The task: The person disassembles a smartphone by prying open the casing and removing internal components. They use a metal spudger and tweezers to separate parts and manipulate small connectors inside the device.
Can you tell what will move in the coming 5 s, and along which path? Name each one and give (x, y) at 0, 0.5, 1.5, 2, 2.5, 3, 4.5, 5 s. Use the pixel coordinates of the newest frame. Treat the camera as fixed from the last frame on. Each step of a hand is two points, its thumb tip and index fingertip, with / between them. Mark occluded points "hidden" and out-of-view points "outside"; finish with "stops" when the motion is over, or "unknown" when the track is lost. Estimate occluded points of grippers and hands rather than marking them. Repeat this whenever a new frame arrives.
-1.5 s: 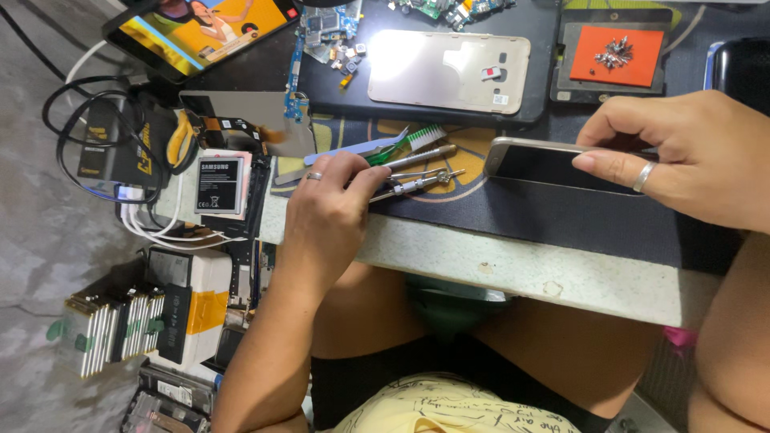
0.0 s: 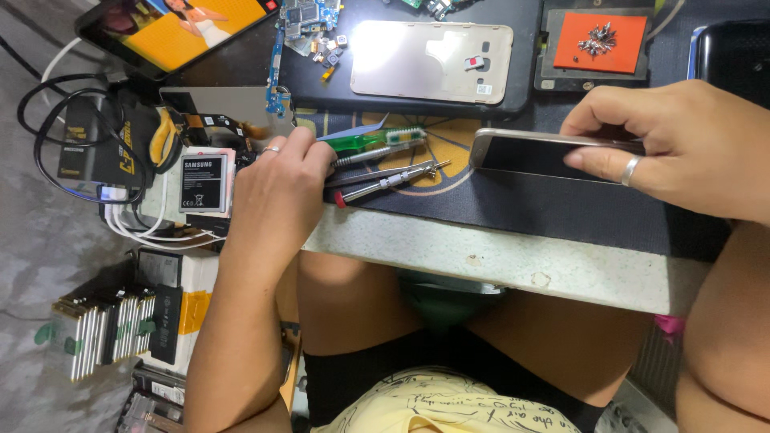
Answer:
gold Samsung smartphone with black screen: (556, 155) (557, 157) (583, 150) (637, 144) (657, 95) (641, 100) (681, 97) (683, 97)
silver metal spudger with brass end: (373, 153) (382, 130) hidden (714, 78) hidden outside outside outside
left hand: (318, 166)/(323, 162) (336, 163)/(334, 149) (531, 148)/(506, 123) (557, 134)/(547, 119) (543, 106)/(524, 83) (552, 121)/(528, 98) (572, 112)/(546, 105) (563, 118)/(542, 102)
right hand: (576, 163)/(580, 147) (579, 168)/(578, 148) (591, 157)/(581, 145) (649, 131)/(665, 99) (751, 68)/(692, 55) (644, 100)/(627, 77) (621, 134)/(645, 87) (623, 141)/(655, 77)

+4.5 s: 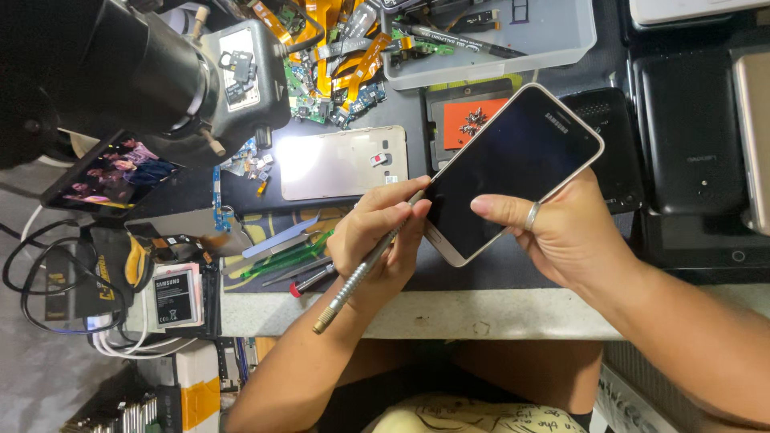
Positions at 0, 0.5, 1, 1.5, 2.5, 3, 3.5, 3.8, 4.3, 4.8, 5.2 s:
gold Samsung smartphone with black screen: (508, 174) (509, 175) (516, 176) (514, 179) (511, 180) (505, 186) (506, 185) (503, 185) (496, 203) (476, 207) (474, 212)
silver metal spudger with brass end: (369, 262) (360, 252) (412, 279) (409, 282) (380, 281) (342, 244) (337, 222) (330, 219) (353, 202) (374, 206) (382, 206)
left hand: (426, 205)/(400, 208) (423, 209)/(397, 206) (443, 211)/(427, 221) (438, 207)/(422, 222) (427, 209)/(411, 221) (412, 211)/(375, 222) (406, 217)/(378, 216) (408, 215)/(382, 214) (419, 228)/(395, 219) (431, 243)/(409, 232) (437, 251)/(426, 234)
right hand: (482, 203)/(492, 160) (484, 208)/(495, 153) (482, 206)/(491, 163) (477, 218)/(487, 169) (480, 221)/(495, 162) (479, 231)/(487, 172) (485, 227)/(486, 165) (485, 227)/(484, 166) (478, 228)/(473, 172) (470, 226)/(464, 192) (469, 233)/(464, 206)

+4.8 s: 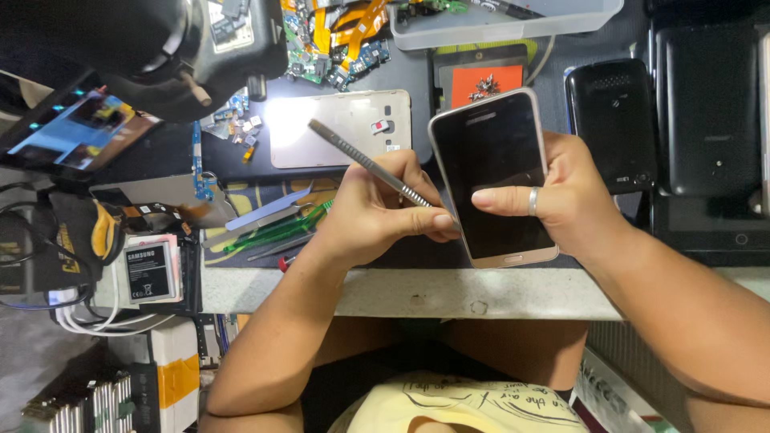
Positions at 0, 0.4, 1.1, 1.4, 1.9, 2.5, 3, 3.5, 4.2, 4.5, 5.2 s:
gold Samsung smartphone with black screen: (493, 179) (490, 184) (537, 152) (551, 148) (548, 148) (540, 152) (463, 203) (453, 227) (453, 233) stops
silver metal spudger with brass end: (383, 174) (391, 174) (369, 188) (372, 204) (369, 209) (362, 210) (279, 273) (352, 302) (363, 309) (354, 270) (357, 286)
left hand: (445, 216)/(419, 204) (451, 224)/(437, 207) (445, 197)/(421, 194) (448, 198)/(423, 192) (447, 195)/(420, 188) (444, 199)/(417, 183) (375, 228)/(359, 227) (426, 254)/(415, 246) (433, 263)/(420, 258) (430, 258)/(413, 249) (436, 260)/(415, 255)
right hand: (485, 200)/(478, 163) (483, 206)/(478, 178) (508, 162)/(520, 121) (520, 160)/(546, 112) (515, 158)/(544, 110) (508, 169)/(531, 123) (599, 199)/(518, 132) (466, 237)/(465, 211) (467, 233)/(470, 227) stops

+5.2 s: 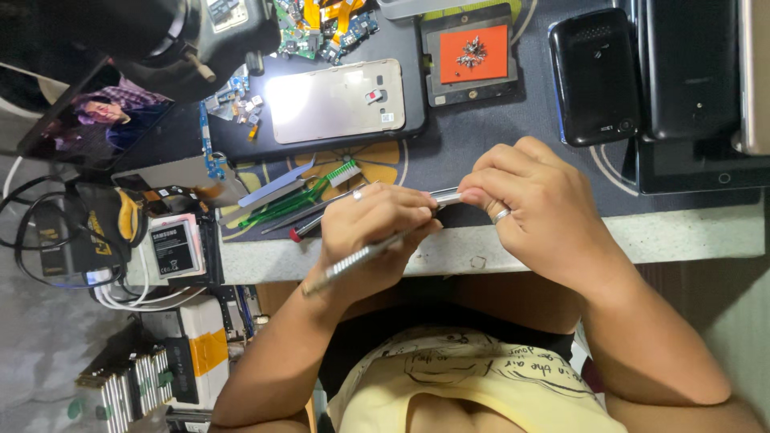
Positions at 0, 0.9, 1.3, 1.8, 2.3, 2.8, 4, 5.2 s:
gold Samsung smartphone with black screen: (452, 197) (444, 202) (443, 200) (450, 192) (462, 165) (464, 160) (463, 162) (462, 168)
silver metal spudger with brass end: (367, 253) (384, 280) (410, 246) (425, 281) (387, 227) (385, 219) (378, 172) (391, 249)
left hand: (440, 223)/(419, 220) (438, 229)/(428, 227) (443, 227)/(425, 226) (444, 228)/(445, 217) (452, 190)/(436, 185) (445, 181)/(432, 176) (448, 169)/(430, 161) (445, 201)/(435, 195)
right hand: (468, 196)/(469, 192) (458, 210)/(459, 197) (458, 203)/(455, 194) (460, 194)/(466, 183) (474, 171)/(478, 168) (476, 163)/(478, 157) (474, 161)/(480, 160) (474, 174)/(479, 170)

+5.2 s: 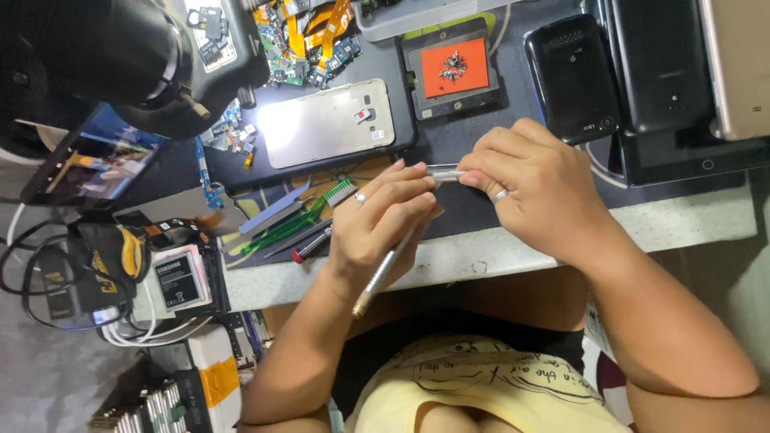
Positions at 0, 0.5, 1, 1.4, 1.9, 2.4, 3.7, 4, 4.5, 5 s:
silver metal spudger with brass end: (390, 257) (393, 255) (389, 258) (402, 261) (435, 261) (425, 243) (356, 233) (355, 215) (363, 227) (433, 240)
left hand: (438, 206)/(427, 201) (439, 208)/(426, 203) (432, 207)/(424, 207) (434, 209)/(426, 204) (440, 217)/(437, 208) (440, 214)/(430, 207) (430, 206)/(414, 196) (427, 201)/(414, 189) (435, 206)/(420, 194) (448, 204)/(438, 197)

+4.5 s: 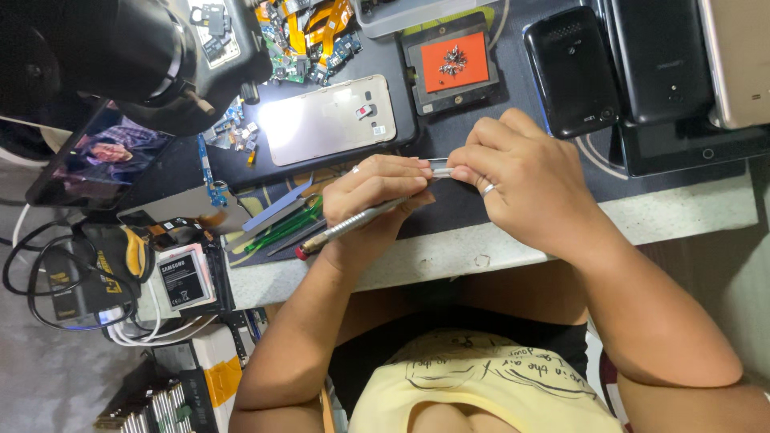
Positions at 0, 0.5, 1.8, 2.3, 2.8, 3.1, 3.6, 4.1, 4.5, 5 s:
gold Samsung smartphone with black screen: (446, 168) (443, 167) (445, 164) (449, 161) (448, 162) (448, 161) (446, 161) (450, 161) (470, 155) (459, 155)
silver metal spudger with brass end: (365, 216) (435, 228) (491, 186) (493, 183) (494, 185) (492, 185) (488, 188) (510, 177) (550, 121) (547, 114)
silver screwdriver with red cap: (309, 249) (309, 249) (332, 229) (341, 227) (347, 217) (351, 218) (371, 204) stops
dark metal tweezers: (295, 242) (295, 242) (295, 242) (295, 242) (317, 226) (324, 225) (333, 226) (342, 226) (320, 256) (371, 242)
left hand: (437, 195)/(422, 183) (450, 193)/(440, 185) (288, 243)/(299, 229) (303, 236)/(299, 235) (317, 239)/(330, 203) (341, 216)/(339, 207) (356, 211)/(360, 198) (369, 211)/(360, 207) (366, 213)/(366, 192) (423, 215)/(416, 207)
right hand: (458, 175)/(456, 170) (455, 174)/(455, 165) (439, 175)/(447, 164) (439, 173)/(450, 162) (439, 173)/(450, 165) (438, 174)/(448, 164) (437, 175)/(447, 165) (448, 171)/(456, 163) (470, 140)/(477, 140) (463, 133)/(470, 138)

